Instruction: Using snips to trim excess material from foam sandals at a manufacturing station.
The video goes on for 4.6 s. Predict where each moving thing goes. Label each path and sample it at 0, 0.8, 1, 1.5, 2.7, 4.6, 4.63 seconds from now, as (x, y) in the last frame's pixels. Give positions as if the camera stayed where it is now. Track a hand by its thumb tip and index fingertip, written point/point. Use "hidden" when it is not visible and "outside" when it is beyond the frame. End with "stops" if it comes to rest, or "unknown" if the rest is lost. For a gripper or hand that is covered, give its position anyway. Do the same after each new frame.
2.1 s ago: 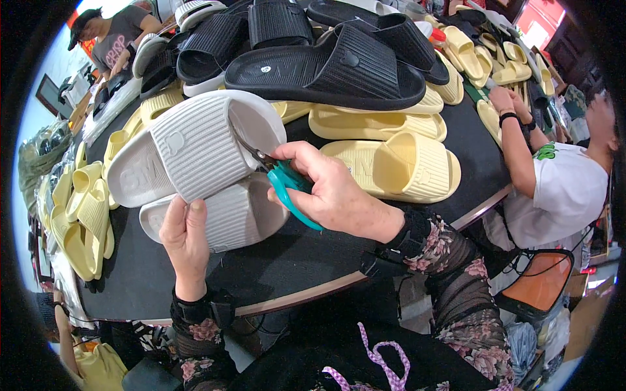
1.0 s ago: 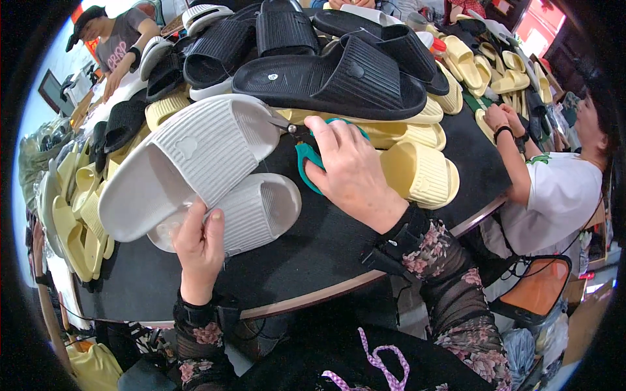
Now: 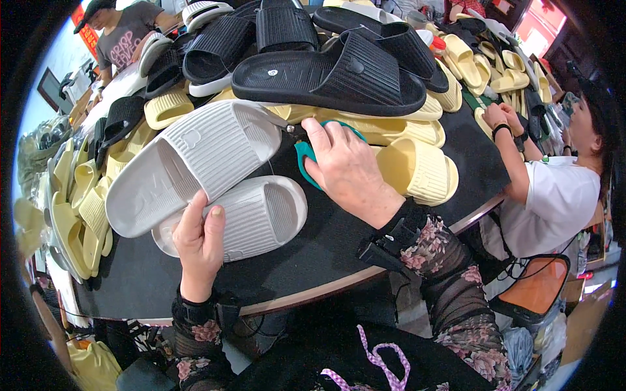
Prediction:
teal-handled snips: (305, 145) (297, 154) (293, 163) (295, 162) (292, 161) (285, 174) (284, 174)
pair of light gray sandals: (210, 184) (185, 175) (180, 176) (188, 181) (174, 179) (168, 169) (168, 169)
left hand: (216, 208)/(207, 187) (193, 199)/(172, 180) (194, 200)/(169, 182) (209, 199)/(179, 180) (166, 195)/(153, 172) (153, 205)/(137, 179) (153, 205)/(136, 180)
right hand: (311, 158)/(312, 122) (303, 169)/(304, 132) (301, 175)/(296, 138) (305, 173)/(297, 140) (292, 174)/(291, 146) (285, 189)/(281, 159) (285, 189)/(281, 159)

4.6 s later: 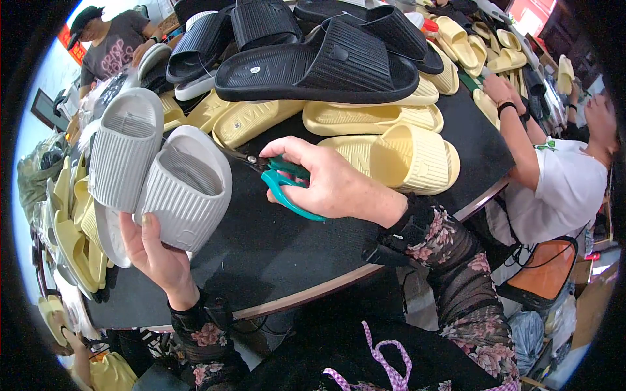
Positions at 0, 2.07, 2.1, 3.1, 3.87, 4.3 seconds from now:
teal-handled snips: (273, 173) (341, 259) (343, 262) (420, 205) (406, 209) (351, 214)
pair of light gray sandals: (156, 178) (296, 162) (302, 154) (372, 77) (375, 92) (367, 94)
left hand: (145, 216)/(127, 192) (288, 181)/(285, 157) (295, 176)/(292, 151) (396, 77)/(389, 72) (363, 87)/(355, 75) (135, 161)/(131, 151)
right hand: (275, 188)/(268, 157) (342, 275)/(326, 235) (345, 276)/(329, 237) (407, 221)/(412, 181) (390, 225)/(389, 182) (343, 234)/(331, 191)

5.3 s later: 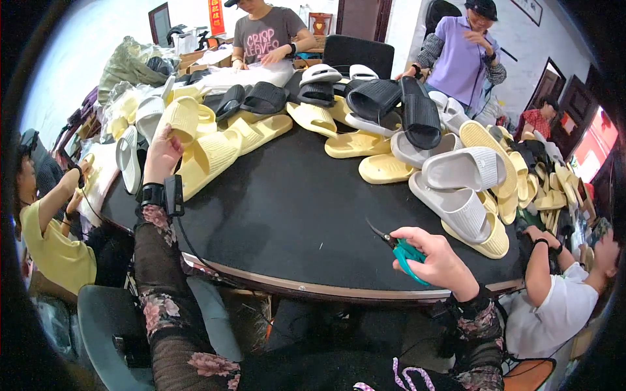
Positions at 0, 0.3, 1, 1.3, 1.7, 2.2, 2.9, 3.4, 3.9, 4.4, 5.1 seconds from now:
teal-handled snips: (401, 250) (394, 257) (392, 259) (396, 260) (401, 262) (397, 262) (412, 205) (410, 199) (392, 219) stops
pair of yellow sandals: (194, 145) (193, 143) (201, 131) (230, 132) (269, 169) (265, 177) (349, 200) (363, 176) (365, 163) (363, 163) (370, 169)
left hand: (168, 124)/(170, 128) (169, 122)/(172, 126) (167, 100)/(167, 108) (185, 88)/(184, 98) (254, 127)/(250, 140) (261, 142)/(251, 144) (338, 192)/(343, 180) (345, 185)/(336, 166) (332, 178)/(316, 156) (329, 182)/(314, 158) (337, 191)/(323, 164)
right hand: (400, 262)/(396, 236) (400, 265)/(390, 243) (396, 270)/(388, 245) (403, 270)/(394, 246) (408, 273)/(400, 247) (403, 273)/(395, 246) (406, 215)/(406, 190) (402, 209)/(403, 186) (387, 230)/(387, 212) (389, 231)/(391, 210) (391, 228)/(393, 211)

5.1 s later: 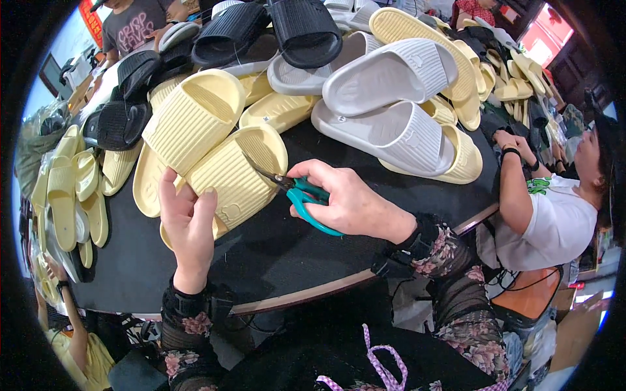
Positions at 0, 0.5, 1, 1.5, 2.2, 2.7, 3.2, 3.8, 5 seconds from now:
teal-handled snips: (296, 191) (301, 178) (305, 173) (307, 167) (317, 159) (318, 156) (316, 159) (320, 144) (317, 154)
pair of yellow sandals: (209, 156) (216, 163) (228, 169) (230, 168) (231, 166) (231, 165) (231, 165) (216, 157) outside
left hand: (205, 189)/(178, 161) (217, 195)/(191, 162) (232, 206)/(215, 163) (235, 210)/(219, 165) (244, 217)/(231, 171) (241, 215)/(229, 169) (239, 214)/(225, 170) (217, 192)/(198, 155) (253, 66)/(242, 31)
right hand: (298, 206)/(294, 178) (297, 199)/(297, 162) (302, 188)/(303, 159) (301, 186)/(303, 156) (304, 177)/(311, 143) (307, 175)/(310, 140) (306, 174)/(308, 146) (310, 151)/(316, 128) (311, 168)/(316, 145)

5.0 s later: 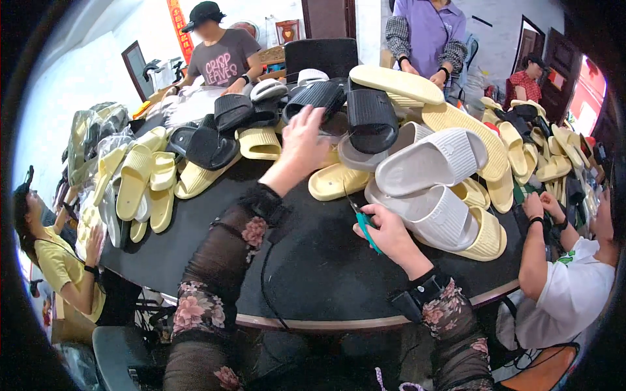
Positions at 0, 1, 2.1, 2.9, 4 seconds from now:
pair of black sandals: (204, 146) (203, 152) (236, 201) (244, 224) (306, 255)
left hand: (325, 138)/(320, 108) (213, 159)/(200, 134) (216, 207)/(218, 188) (236, 215)/(219, 214) (303, 254)/(306, 232)
right hand: (354, 228)/(363, 212) (353, 234)/(359, 218) (348, 236)/(352, 221) (348, 235)/(352, 220) (347, 227)/(350, 212)

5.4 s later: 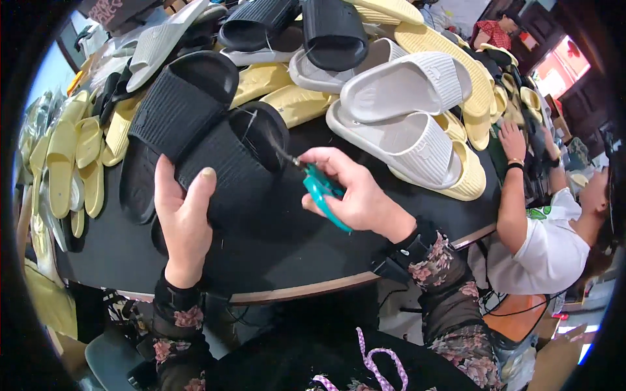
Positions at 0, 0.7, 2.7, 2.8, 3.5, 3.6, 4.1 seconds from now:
teal-handled snips: (315, 180) (304, 190) (315, 168) (315, 168) (316, 165) (317, 165) (319, 161)
pair of black sandals: (201, 147) (203, 150) (228, 162) (229, 162) (234, 163) stops
left hand: (204, 173)/(187, 138) (216, 171)/(189, 146) (243, 189)/(219, 162) (244, 190)/(220, 162) (252, 195)/(231, 160) (252, 196)/(232, 161) (256, 203)/(235, 165)
right hand: (313, 196)/(302, 163) (301, 211)/(297, 177) (313, 184)/(316, 152) (313, 183)/(317, 152) (315, 179)/(317, 149) (315, 179)/(318, 148) (315, 176)/(322, 142)

